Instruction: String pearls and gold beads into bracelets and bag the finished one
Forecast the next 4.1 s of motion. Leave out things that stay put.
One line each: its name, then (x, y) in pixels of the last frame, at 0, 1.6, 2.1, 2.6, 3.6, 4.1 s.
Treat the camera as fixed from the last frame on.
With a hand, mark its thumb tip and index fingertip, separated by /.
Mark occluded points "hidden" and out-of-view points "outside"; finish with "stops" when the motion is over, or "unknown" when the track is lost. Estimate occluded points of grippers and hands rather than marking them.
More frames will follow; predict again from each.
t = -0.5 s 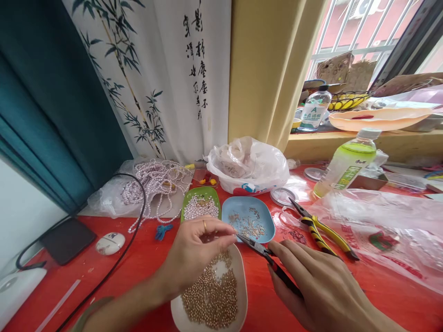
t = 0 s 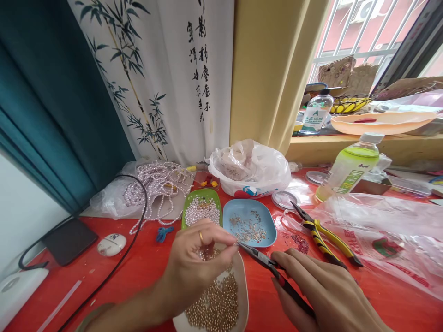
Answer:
pearl and gold bead bracelet: (234, 244) (233, 242) (226, 266) (218, 284) (236, 244) (237, 245)
left hand: (233, 246)/(236, 250) (234, 244)/(235, 245) (236, 248)/(234, 246) (239, 248)/(234, 247) (236, 246)/(239, 244) (237, 248)/(244, 242)

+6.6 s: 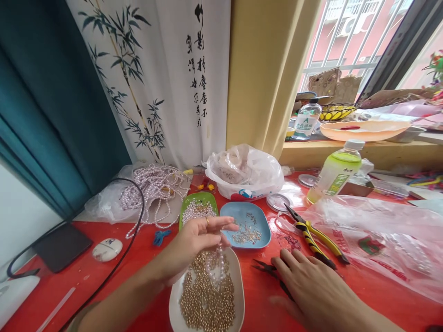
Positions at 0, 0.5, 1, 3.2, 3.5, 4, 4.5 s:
black-handled pliers: (271, 271) (276, 288) (283, 316) stops
pearl and gold bead bracelet: (218, 264) (253, 276) (243, 276) (251, 250) (250, 255) (245, 255) (246, 255)
stack of clear plastic bags: (405, 254) (405, 254) (405, 254) (305, 245) (282, 232) (293, 228) (282, 236)
left hand: (223, 240)/(237, 221) (250, 273)/(257, 242) (270, 284)/(276, 287) (243, 259)/(244, 266) (239, 258)/(239, 266) (232, 257)/(233, 264) (232, 256)/(233, 265)
right hand: (272, 288)/(276, 265) (256, 290)/(244, 304) (266, 271)/(253, 281) (314, 235)/(311, 233) (283, 224)/(281, 220) (305, 215)/(301, 210) (313, 229)/(314, 211)

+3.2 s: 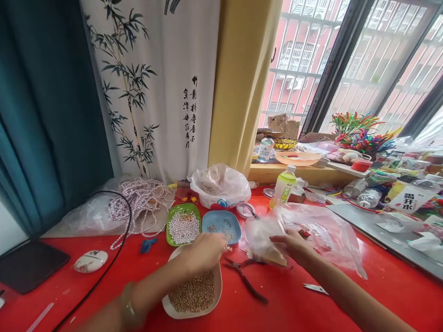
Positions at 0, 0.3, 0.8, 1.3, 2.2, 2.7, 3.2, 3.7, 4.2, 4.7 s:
pearl and gold bead bracelet: (227, 242) (227, 246) (223, 247) (223, 247) hidden hidden (212, 224) (192, 219) (214, 232) (215, 235)
stack of clear plastic bags: (263, 236) (249, 230) (257, 226) (250, 234) (255, 231) (256, 232) (251, 239) stops
small clear self-seal bag: hidden hidden hidden hidden hidden (258, 217) (240, 211) (222, 218) (223, 223) (223, 223)
left hand: (221, 249)/(222, 255) (218, 248)/(218, 256) (213, 249)/(214, 255) (214, 248)/(214, 257) (233, 249)/(237, 250) (236, 252)/(240, 255) (227, 218)/(227, 216) (206, 208)/(204, 206) (214, 215)/(212, 211) (219, 218)/(222, 214)
right hand: (269, 228)/(267, 228) (250, 224)/(249, 222) (264, 216)/(262, 212) (269, 225)/(270, 213) (260, 222)/(262, 216) (252, 219)/(252, 218) (235, 223)/(235, 208) (234, 212)/(233, 210) (236, 214)/(231, 208) (236, 206)/(228, 208)

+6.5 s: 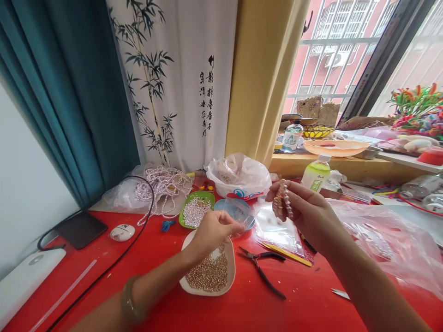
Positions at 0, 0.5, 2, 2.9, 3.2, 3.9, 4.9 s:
pearl and gold bead bracelet: (284, 201) (257, 223) (277, 211) (280, 211) (274, 215) (262, 241) (268, 222)
small clear self-seal bag: (239, 216) (237, 217) (240, 220) (239, 220) (242, 221) (244, 229) (244, 225)
left hand: (243, 224)/(236, 229) (236, 221)/(234, 207) (249, 238)/(251, 243) (251, 241)/(254, 245) (256, 250)/(257, 249) (255, 260)/(263, 248) (255, 260)/(266, 243)
right hand: (278, 189)/(272, 192) (253, 212)/(249, 219) (268, 204)/(263, 212) (268, 205)/(266, 215) (264, 209)/(267, 223) (258, 228)/(249, 230) (256, 221)/(248, 213)

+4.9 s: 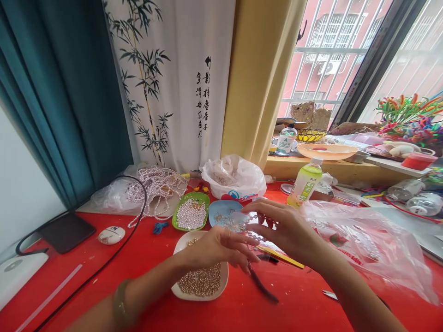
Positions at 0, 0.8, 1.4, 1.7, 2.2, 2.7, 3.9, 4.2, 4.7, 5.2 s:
pearl and gold bead bracelet: (262, 224) (251, 237) (246, 221) (244, 230) (247, 237) (244, 243) (230, 234) (230, 237) (198, 222) (199, 221)
small clear self-seal bag: (237, 227) (236, 228) (234, 221) (235, 223) (240, 232) (240, 238) (230, 230) (231, 234) (201, 219) (203, 216)
left hand: (248, 263)/(259, 245) (251, 259)/(256, 249) (250, 244)/(249, 229) (252, 249)/(251, 233) (252, 259)/(254, 229) (252, 259)/(254, 232) (237, 222)/(248, 219) (235, 222)/(245, 220) (196, 205)/(199, 202) (198, 203)/(201, 201)
right hand: (249, 223)/(242, 214) (244, 220)/(247, 223) (252, 204)/(246, 206) (245, 212)/(248, 215) (247, 215)/(244, 219) (246, 219)/(243, 229) (239, 220)/(236, 223) (242, 214)/(238, 219) (248, 149)/(246, 149) (231, 168)/(230, 166)

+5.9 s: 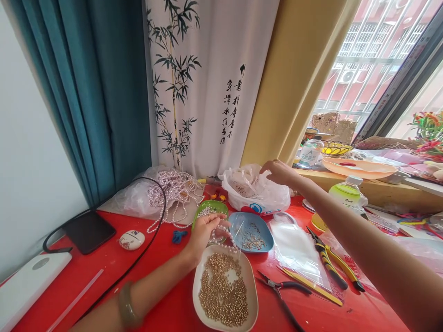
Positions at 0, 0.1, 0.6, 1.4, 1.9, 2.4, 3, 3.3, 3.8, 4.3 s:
pearl and gold bead bracelet: (223, 238) (223, 237) (224, 250) outside outside outside outside stops
small clear self-seal bag: (227, 233) (227, 233) (230, 242) outside outside outside outside outside stops
left hand: (223, 218)/(225, 217) (222, 219)/(225, 217) (227, 225)/(228, 221) outside outside outside outside outside outside outside
right hand: (262, 173)/(261, 171) (265, 169)/(264, 169) (304, 172)/(297, 169) outside outside outside outside outside outside outside

